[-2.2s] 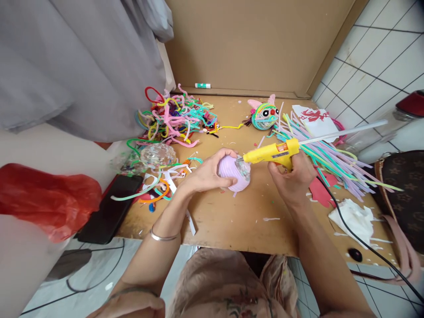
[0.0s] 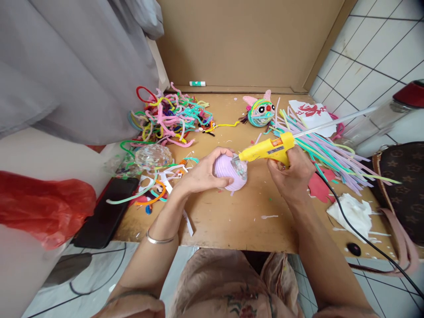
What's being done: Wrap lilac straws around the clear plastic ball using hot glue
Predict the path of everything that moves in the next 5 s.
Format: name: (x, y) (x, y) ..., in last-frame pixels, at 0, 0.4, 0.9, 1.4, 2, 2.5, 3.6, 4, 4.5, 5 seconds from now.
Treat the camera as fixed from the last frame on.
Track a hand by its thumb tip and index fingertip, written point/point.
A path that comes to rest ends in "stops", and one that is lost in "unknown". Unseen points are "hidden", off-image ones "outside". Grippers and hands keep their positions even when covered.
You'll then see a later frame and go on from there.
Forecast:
clear plastic ball wrapped in lilac: (231, 171) (232, 171) (231, 172) (232, 171) (232, 172) (231, 171) (219, 158) (225, 162) (231, 170) (231, 169)
yellow hot glue gun: (272, 149) (271, 150) (270, 150) (275, 146) (284, 155) (283, 158) (289, 159) stops
lilac pipe-cleaner straw: (258, 140) (258, 140) (258, 140) (258, 140) (258, 140) (258, 140) (242, 170) (361, 141) (312, 182) (266, 240)
left hand: (232, 182)/(231, 159) (231, 183)/(232, 159) (230, 183)/(232, 159) (230, 183)/(232, 159) (231, 182)/(231, 159) (231, 181)/(231, 157) (222, 163)/(216, 144) (226, 169)/(222, 147) (231, 178)/(231, 158) (230, 178)/(230, 156)
right hand: (275, 159)/(281, 164) (275, 159)/(280, 166) (276, 159)/(280, 165) (271, 157)/(282, 159) (282, 161)/(293, 159) (282, 163)/(297, 154) (241, 183)/(236, 183) (377, 136)/(389, 118) (283, 155)/(272, 148) (244, 181)/(240, 181)

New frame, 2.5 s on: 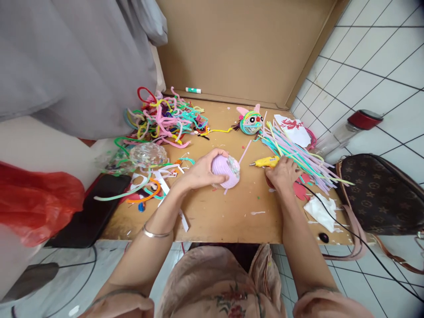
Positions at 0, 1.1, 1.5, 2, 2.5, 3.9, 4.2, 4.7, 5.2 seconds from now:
clear plastic ball wrapped in lilac: (226, 170) (215, 158) (220, 162) (226, 169) stops
lilac pipe-cleaner straw: (241, 159) (236, 170) (322, 146) (292, 176) (258, 221) stops
left hand: (226, 179)/(226, 158) (218, 163)/(213, 146) (221, 168)/(218, 149) (226, 177)/(226, 158) stops
right hand: (268, 166)/(280, 160) (234, 182)/(229, 182) (332, 144)/(338, 132) (270, 157)/(261, 151) (238, 178)/(235, 177) (233, 178)/(229, 178) stops

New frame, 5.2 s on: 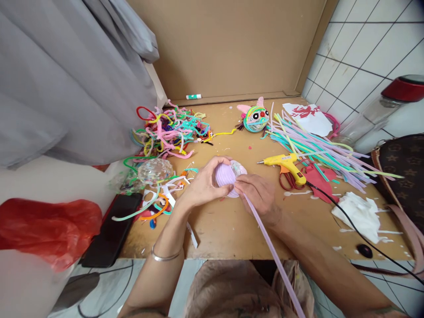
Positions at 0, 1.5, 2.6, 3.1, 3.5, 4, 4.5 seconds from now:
lilac pipe-cleaner straw: (270, 246) (267, 248) (263, 250) (261, 250) (257, 250) (262, 251) (262, 251)

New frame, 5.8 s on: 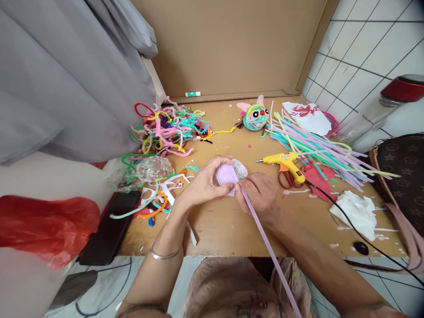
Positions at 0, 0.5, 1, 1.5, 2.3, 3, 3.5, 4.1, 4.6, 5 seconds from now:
yellow hot glue gun: (286, 161) (286, 161) (286, 161) (286, 161) (286, 161) (286, 161) (286, 161) (286, 161) (274, 159) (281, 158)
lilac pipe-cleaner straw: (267, 243) (270, 244) (277, 244) (274, 244) (256, 247) (256, 247) (256, 247) (248, 249) (256, 243) (253, 246)
right hand: (239, 183)/(239, 188) (239, 183)/(237, 184) (237, 183)/(236, 186) (240, 183)/(235, 186) (236, 187)/(234, 189) (237, 186)/(234, 188) (237, 186)/(233, 187) (235, 187)/(232, 187) (266, 162)/(273, 156) (279, 165)/(294, 162)

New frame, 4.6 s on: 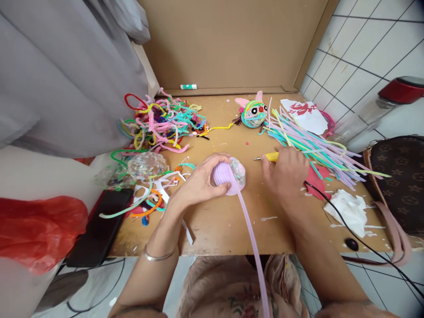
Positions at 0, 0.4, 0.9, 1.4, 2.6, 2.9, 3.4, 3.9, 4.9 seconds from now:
yellow hot glue gun: (272, 157) (278, 157) (269, 150) (264, 152) (263, 151) (268, 149) (273, 158) (275, 161) (275, 161)
right hand: (264, 160)/(272, 154) (277, 163)/(291, 161) (266, 159)/(275, 159) (262, 161)/(269, 159) (263, 162)/(274, 166) (262, 159)/(274, 164) (268, 164)/(283, 161) (241, 180)/(235, 171) (239, 181)/(233, 178)

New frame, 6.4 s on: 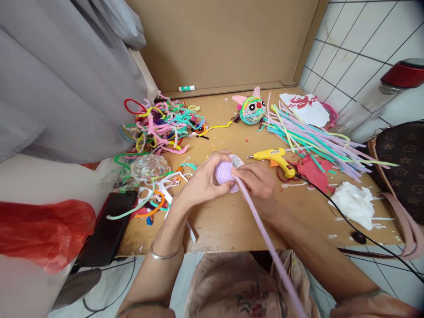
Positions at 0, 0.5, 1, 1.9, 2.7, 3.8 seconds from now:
lilac pipe-cleaner straw: (268, 242) (305, 237) (313, 223) (319, 218) (303, 233) (289, 237)
left hand: (231, 182)/(231, 163) (230, 182)/(228, 161) (228, 181)/(229, 161) (228, 181)/(230, 161) (231, 176)/(232, 161) (232, 174)/(233, 160)
right hand: (239, 176)/(231, 175) (240, 176)/(236, 176) (241, 175)/(241, 182) stops

